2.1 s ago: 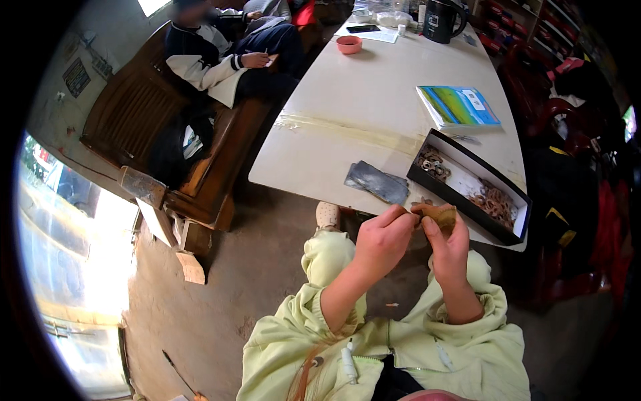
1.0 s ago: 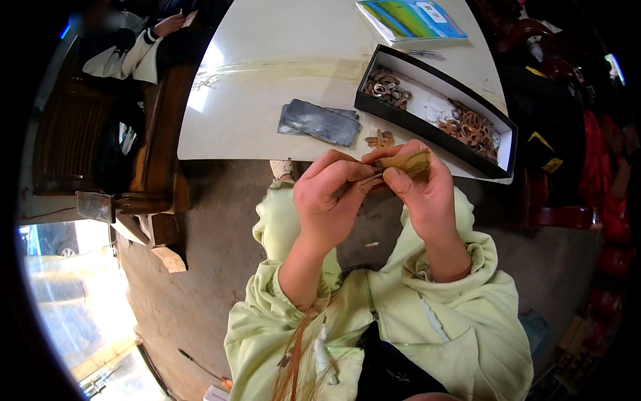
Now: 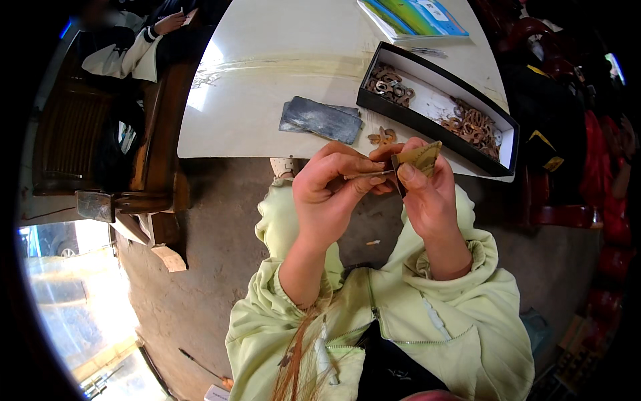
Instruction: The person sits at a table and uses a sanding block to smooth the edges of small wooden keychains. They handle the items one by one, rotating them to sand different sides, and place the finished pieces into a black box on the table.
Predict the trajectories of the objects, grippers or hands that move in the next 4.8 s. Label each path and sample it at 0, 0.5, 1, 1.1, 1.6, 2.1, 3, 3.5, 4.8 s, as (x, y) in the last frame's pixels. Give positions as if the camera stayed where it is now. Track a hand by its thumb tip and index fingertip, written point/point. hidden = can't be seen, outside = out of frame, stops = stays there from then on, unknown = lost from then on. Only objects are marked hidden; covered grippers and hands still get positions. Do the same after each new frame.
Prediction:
folded sandpaper piece: (419, 159) (408, 163) (377, 170) (379, 172) (379, 176) (394, 164) (411, 163) (423, 162) (422, 162)
wooden keychain with ring end: (375, 172) (375, 167) (346, 169) (349, 172) (343, 177) (357, 170) (361, 161) (374, 164) (369, 172)
left hand: (376, 176)/(376, 168) (367, 176)/(368, 164) (340, 179)/(342, 170) (338, 179)/(338, 170) (341, 183)/(340, 176) (355, 179)/(352, 172) (369, 165)/(360, 146) (359, 161)/(368, 156) (366, 179)/(378, 180)
right hand: (406, 165)/(399, 159) (389, 166)/(392, 161) (357, 171)/(363, 164) (355, 174)/(362, 165) (360, 180)/(366, 172) (372, 169)/(371, 161) (397, 161)/(399, 158) (406, 161)/(408, 159) (408, 158)/(413, 154)

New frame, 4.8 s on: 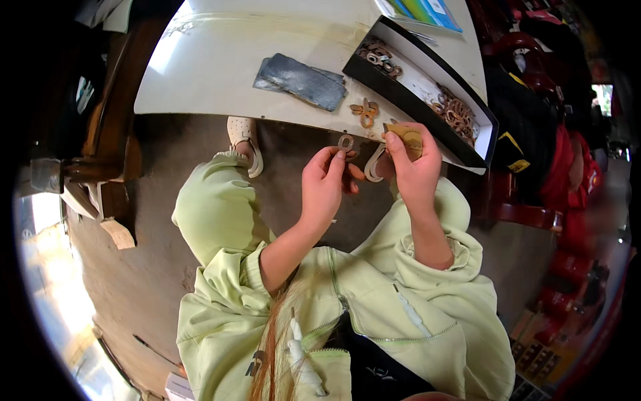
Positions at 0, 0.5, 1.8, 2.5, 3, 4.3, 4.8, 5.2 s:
folded sandpaper piece: (406, 139) (362, 144) (351, 142) (358, 144) (372, 137) (376, 131) (368, 140) (351, 143)
wooden keychain with ring end: (345, 144) (343, 135) (336, 131) (342, 133) (343, 136) (340, 136) (340, 133) (338, 131)
left hand: (342, 151)/(353, 154) (343, 142)/(352, 147) (333, 131)/(337, 134) (336, 133)/(344, 140) (336, 136)/(347, 140) (335, 143)/(346, 139) (334, 136)/(344, 140) (336, 137)/(343, 142)
right hand: (391, 133)/(396, 131) (363, 147)/(358, 128) (366, 148)/(348, 127) (364, 146)/(354, 128) (372, 136)/(373, 126) (367, 129)/(359, 124) (365, 140)/(366, 124) (362, 148)/(352, 130)

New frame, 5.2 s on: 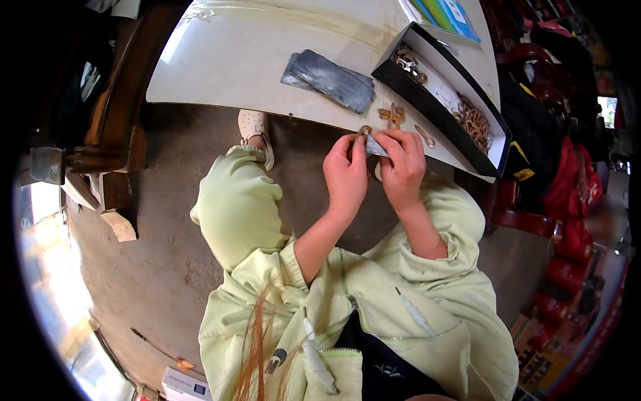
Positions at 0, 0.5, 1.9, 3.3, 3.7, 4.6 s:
folded sandpaper piece: (377, 146) (373, 139) (373, 142) (368, 136) (376, 139) (367, 134)
left hand: (361, 139)/(368, 144) (358, 135)/(360, 139) (357, 132)/(358, 135) stops
right hand: (387, 152)/(379, 134) (383, 143)/(375, 126) (382, 145)/(375, 128) (380, 143)/(371, 125) (385, 143)/(376, 126) (379, 140)/(371, 123)

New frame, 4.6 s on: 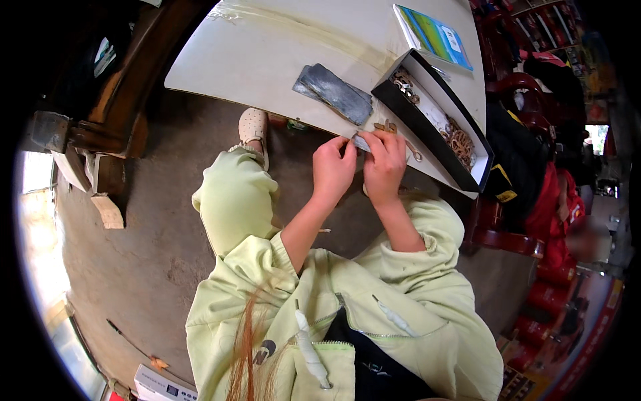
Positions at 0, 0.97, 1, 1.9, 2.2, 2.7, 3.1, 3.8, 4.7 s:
folded sandpaper piece: (362, 143) (365, 146) (364, 146) (383, 140) (392, 139) (390, 142) (398, 141) (383, 143) (386, 145)
left hand: (353, 140)/(352, 145) (351, 139)/(352, 145) (351, 140)/(351, 145) (353, 139)/(358, 148) (352, 143)/(361, 149) (360, 148)/(365, 154) (363, 149)/(368, 153) (367, 150)/(367, 155) (370, 151)/(369, 161)
right hand: (372, 150)/(366, 133) (373, 151)/(369, 135) (373, 151)/(369, 135) (380, 143)/(382, 136) (385, 140)/(386, 135) (382, 141)/(386, 135) (389, 139)/(390, 136) (373, 140)/(379, 134) (374, 138)/(380, 138)

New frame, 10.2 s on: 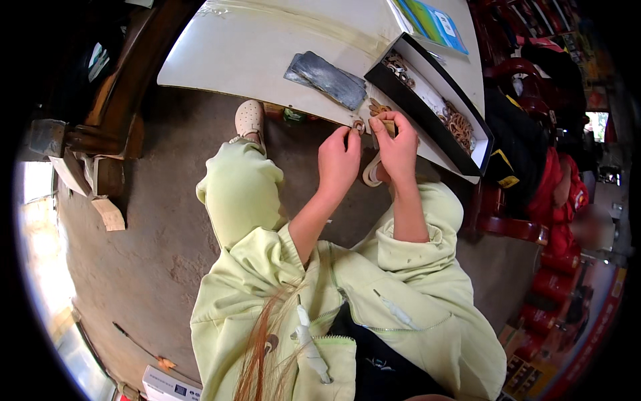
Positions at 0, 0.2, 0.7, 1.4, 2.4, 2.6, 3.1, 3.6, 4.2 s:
folded sandpaper piece: (387, 126) (382, 128) (377, 122) (377, 123) (376, 125) (375, 120) (400, 122) (384, 128) (383, 133)
wooden keychain with ring end: (358, 126) (359, 128) (358, 126) (357, 126) (354, 125) (355, 125) (360, 125) (357, 124) (323, 112)
left hand: (356, 131)/(353, 137) (353, 130)/(351, 138) (355, 127)/(353, 141) (356, 127)/(353, 140) (355, 127)/(354, 139) (355, 126)/(354, 139) (357, 129)/(357, 143) (356, 125)/(352, 136) (318, 112)/(324, 120)
right hand: (371, 121)/(376, 122) (370, 122)/(376, 122) (365, 120)/(373, 119) (364, 120)/(372, 118) (365, 124)/(372, 121) (364, 118)/(372, 117) (386, 113)/(387, 117) (371, 120)/(373, 120) (372, 120)/(372, 123)

